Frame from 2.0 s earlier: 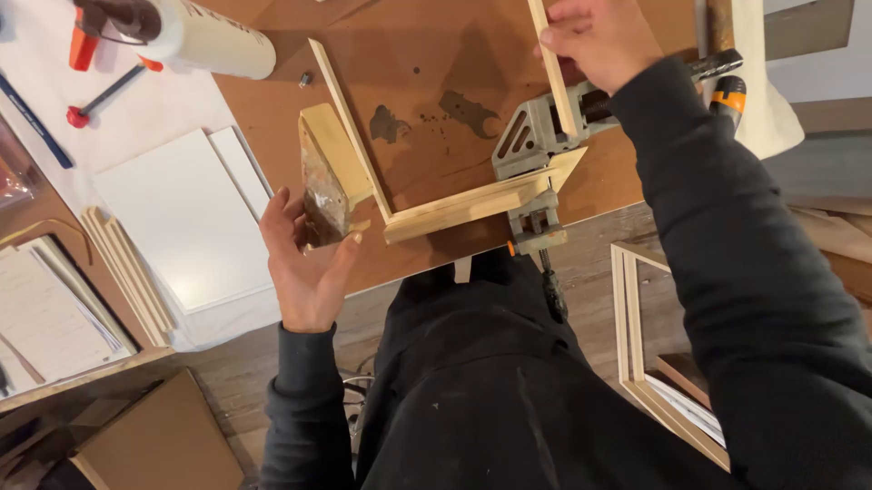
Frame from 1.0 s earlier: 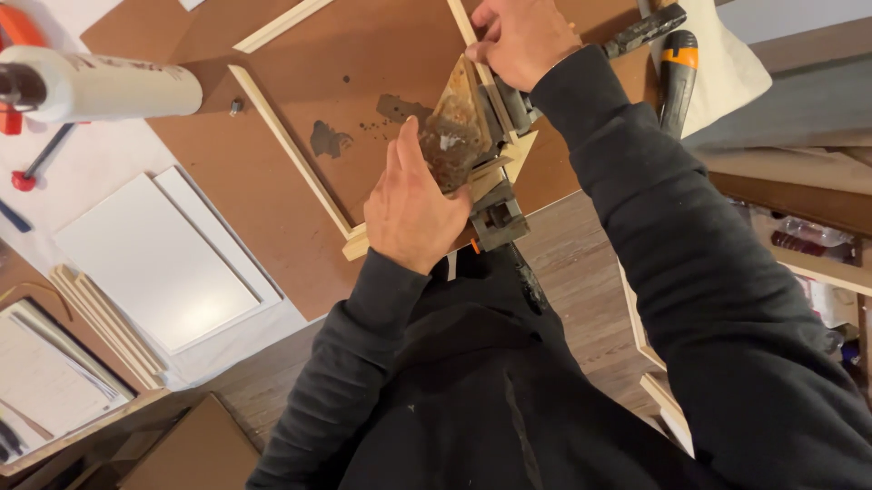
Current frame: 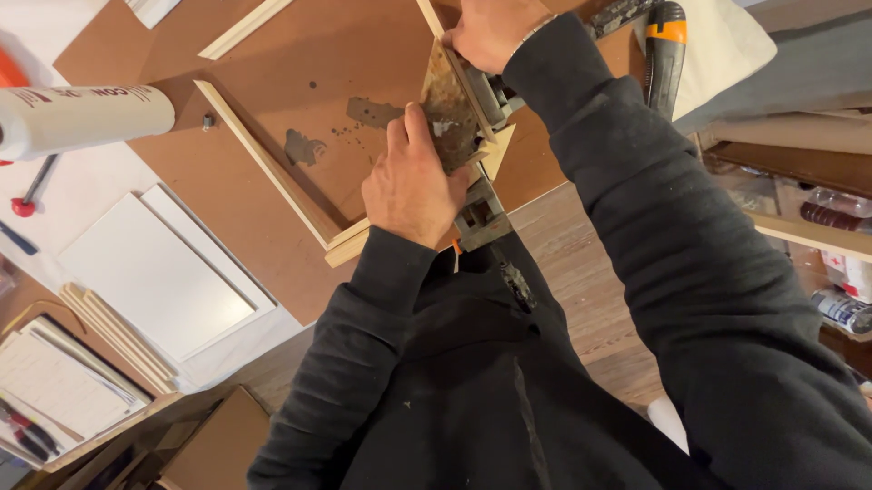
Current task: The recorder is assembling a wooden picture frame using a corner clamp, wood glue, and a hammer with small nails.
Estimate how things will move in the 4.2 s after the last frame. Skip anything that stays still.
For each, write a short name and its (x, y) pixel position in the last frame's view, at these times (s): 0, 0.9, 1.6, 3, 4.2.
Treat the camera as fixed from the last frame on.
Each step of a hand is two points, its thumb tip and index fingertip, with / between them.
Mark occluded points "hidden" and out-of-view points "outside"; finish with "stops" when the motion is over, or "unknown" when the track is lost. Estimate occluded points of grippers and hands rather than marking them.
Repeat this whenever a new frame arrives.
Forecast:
paint-stained triangular wooden block: (451, 109) (434, 149) (432, 158) (451, 146) (449, 141)
L-shaped wooden frame half: (435, 24) (421, 44) stops
L-shaped wooden frame half: (270, 173) (270, 173) (253, 200) (261, 194) (261, 194)
mitred scrap wood strip: (492, 154) (492, 154) (425, 223) (446, 235) (462, 219)
left hand: (463, 174)/(410, 106) (376, 196)/(373, 178) (400, 217)/(389, 209) (471, 187)/(420, 121) (471, 182)/(420, 121)
right hand: (444, 32)/(461, 20) (507, 158)/(504, 140) (463, 191)/(481, 185) (452, 273)/(429, 250) (501, 300)/(522, 283)

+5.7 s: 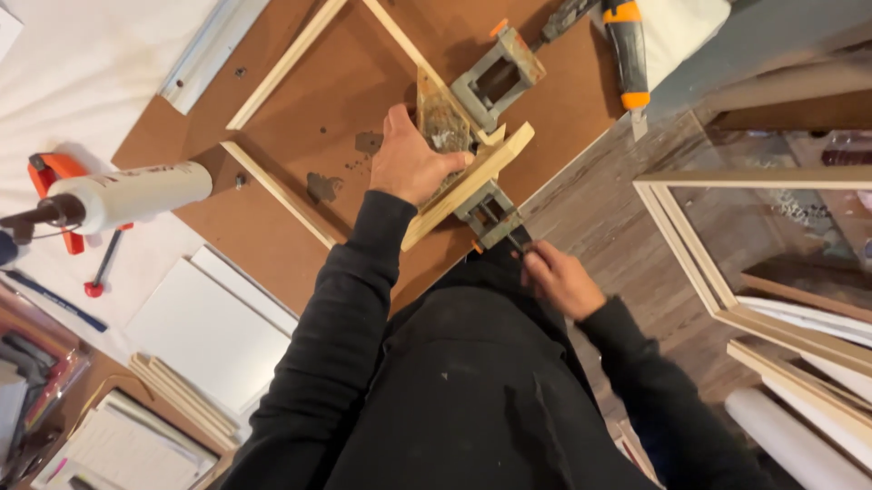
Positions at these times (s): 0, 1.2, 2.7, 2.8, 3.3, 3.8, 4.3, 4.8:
paint-stained triangular wooden block: (440, 117) (440, 123) (445, 106) (467, 116) stops
L-shaped wooden frame half: (402, 41) (402, 41) (402, 41) (402, 41) outside (452, 78) (464, 76) (462, 75)
grey metal corner clamp: (486, 140) (488, 140) (498, 135) (498, 135) (498, 135) (513, 129) (513, 120) (512, 117)
black and orange utility knife: (628, 54) (628, 54) (636, 10) outside outside outside stops
left hand: (467, 158)/(410, 117) (471, 179)/(394, 103) (467, 151)/(395, 95) (447, 124)/(394, 92) outside (444, 41)/(446, 46) (479, 39)/(469, 37) (459, 41)/(457, 41)
right hand: (531, 256)/(510, 261) (504, 263)/(524, 248) (631, 69)/(678, 7) (672, 39)/outside outside (591, 1)/outside (601, 4)/outside (594, 3)/outside

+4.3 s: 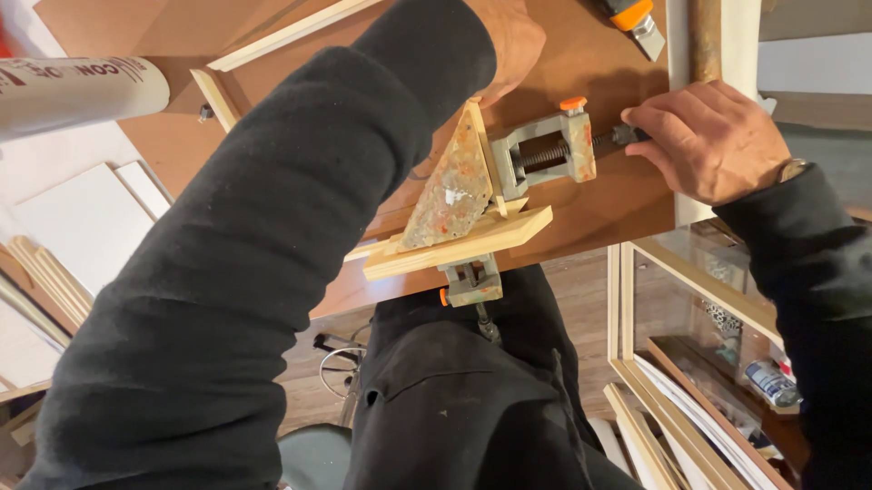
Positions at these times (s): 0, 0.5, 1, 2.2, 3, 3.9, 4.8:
paint-stained triangular wooden block: (454, 188) (454, 188) (454, 188) (454, 188) (479, 197) (488, 195) (487, 194)
L-shaped wooden frame half: (476, 114) (472, 118) (456, 122) (477, 116) (485, 25) (490, 22) (496, 24)
grey metal corner clamp: (501, 199) (500, 200) (497, 207) (512, 207) (532, 195) (539, 188) (534, 187)
wooden-handled hammer: (704, 38) (704, 38) (685, 26) (651, 37) (651, 37) (651, 37) hidden
left hand: (502, 101)/(492, 94) (478, 99)/(476, 98) (459, 103)/(458, 112) (491, 106)/(484, 102) (516, 176)/(508, 108) (521, 177)/(515, 103) (521, 177)/(515, 100)
right hand: (634, 149)/(638, 115) (629, 144)/(645, 121) (702, 70)/(710, 50) (652, 148)/(660, 114) (675, 123)/(678, 110) (654, 98)/(686, 109) (668, 85)/(680, 113)

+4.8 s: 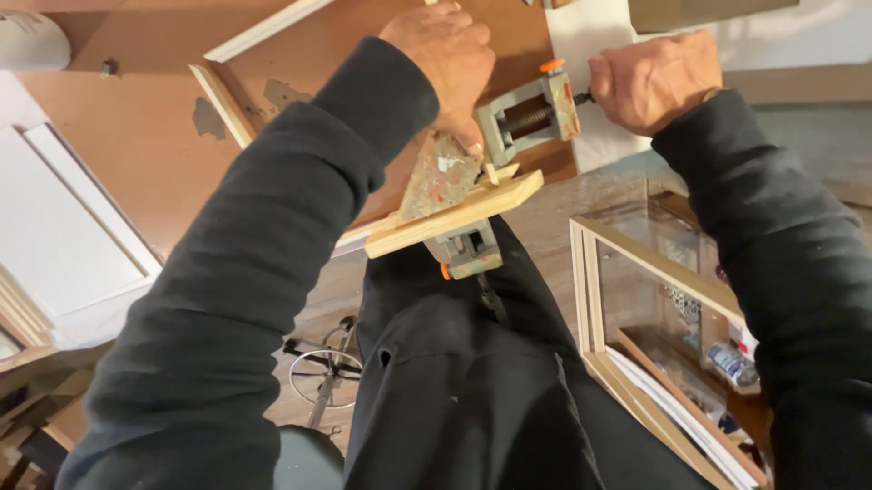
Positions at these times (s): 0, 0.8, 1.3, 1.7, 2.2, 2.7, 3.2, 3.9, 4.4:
paint-stained triangular wooden block: (440, 174) (423, 179) stops
L-shaped wooden frame half: (431, 4) (412, 55) stops
L-shaped wooden frame half: (228, 110) (228, 110) (251, 157) (244, 159) (242, 158) (240, 166) (238, 170) (240, 164) (238, 163)
mitred scrap wood strip: (456, 216) (456, 216) (456, 216) (456, 216) (456, 216) (428, 238) (403, 244) (403, 236) (408, 231)
grey metal corner clamp: (490, 169) (495, 172) (498, 173) (491, 170) (479, 187) (473, 186) (469, 188) (461, 187) (461, 187)
left hand: (470, 155)/(459, 80) (345, 181)/(357, 182) (357, 235)/(362, 229) (355, 233)/(357, 227) (354, 235)/(356, 229) (351, 239)/(355, 231) (350, 240)/(352, 233) (352, 232)/(355, 225) (348, 234)/(354, 226)
right hand: (604, 57)/(621, 85) (635, 192)/(612, 212) (472, 294)/(484, 310) (475, 286)/(486, 292) (441, 296)/(502, 271) (422, 255)/(478, 221) (426, 255)/(442, 231) (418, 257)/(467, 225) (436, 285)/(490, 252)

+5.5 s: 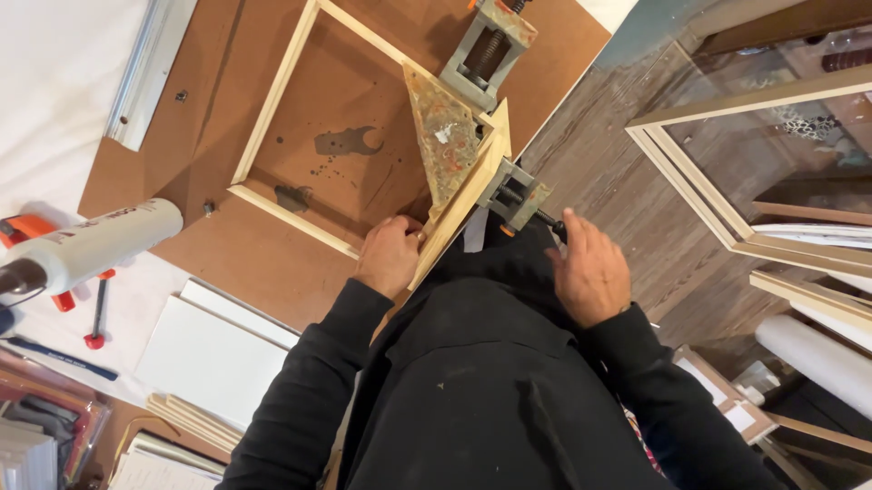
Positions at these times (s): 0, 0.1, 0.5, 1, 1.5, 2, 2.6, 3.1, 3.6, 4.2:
L-shaped wooden frame half: (305, 227) (307, 226) (304, 226) (303, 228) (302, 243) (292, 222) (330, 241) stops
grey metal corner clamp: (485, 127) (488, 127) (485, 129) (469, 134) (486, 130) (471, 123) (515, 97) (517, 106) (483, 106) (479, 122)
left hand: (415, 234)/(417, 231) (416, 234)/(416, 229) (414, 236)/(416, 230) (406, 242)/(404, 245) (393, 259)/(392, 262) (401, 235)/(397, 232) (200, 146)/(192, 139) (189, 83)/(190, 84) (141, 108)/(145, 113) (499, 223)/(505, 230)
right hand: (548, 254)/(566, 210) (551, 244)/(568, 222) (538, 240)/(552, 236) (546, 238)/(553, 228) (557, 185)/(560, 177) (529, 249)/(536, 224) (553, 231)/(565, 217) (548, 240)/(565, 229) (525, 239)/(540, 223) (523, 227)/(519, 209)

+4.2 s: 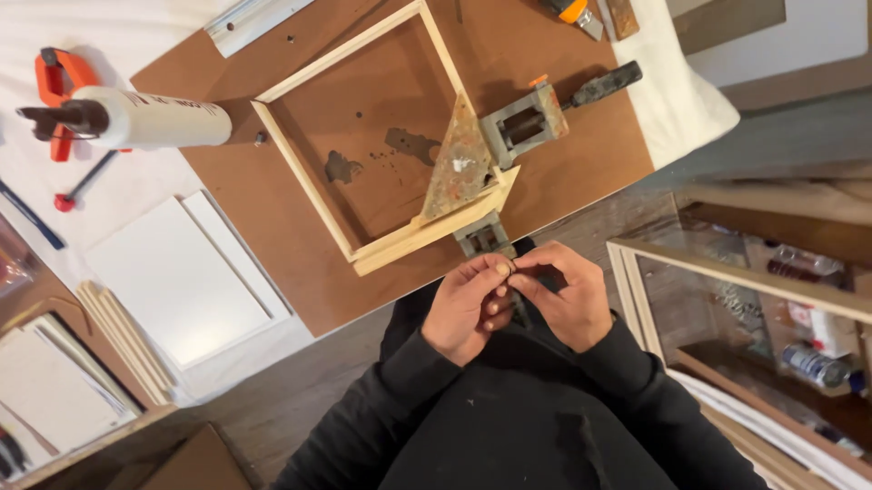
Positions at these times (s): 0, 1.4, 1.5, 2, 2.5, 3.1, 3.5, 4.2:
wooden-handled hammer: (621, 18) (621, 18) (621, 18) (621, 18) (670, 60) (734, 116) (684, 167) (600, 211)
small nail: (511, 268) (605, 271) (607, 272) hidden hidden hidden hidden hidden
left hand: (500, 268)/(503, 276) (605, 280)/(603, 277) (608, 283)/(605, 279) (572, 273)/(573, 270) (525, 208)/(527, 207) (517, 208)/(518, 207) stops
right hand: (515, 280)/(520, 264) (617, 257)/(601, 266) (615, 260)/(600, 268) (615, 103)/(621, 89) outside (705, 197)/(696, 188) (681, 232)/(673, 227) (631, 252)/(627, 218)

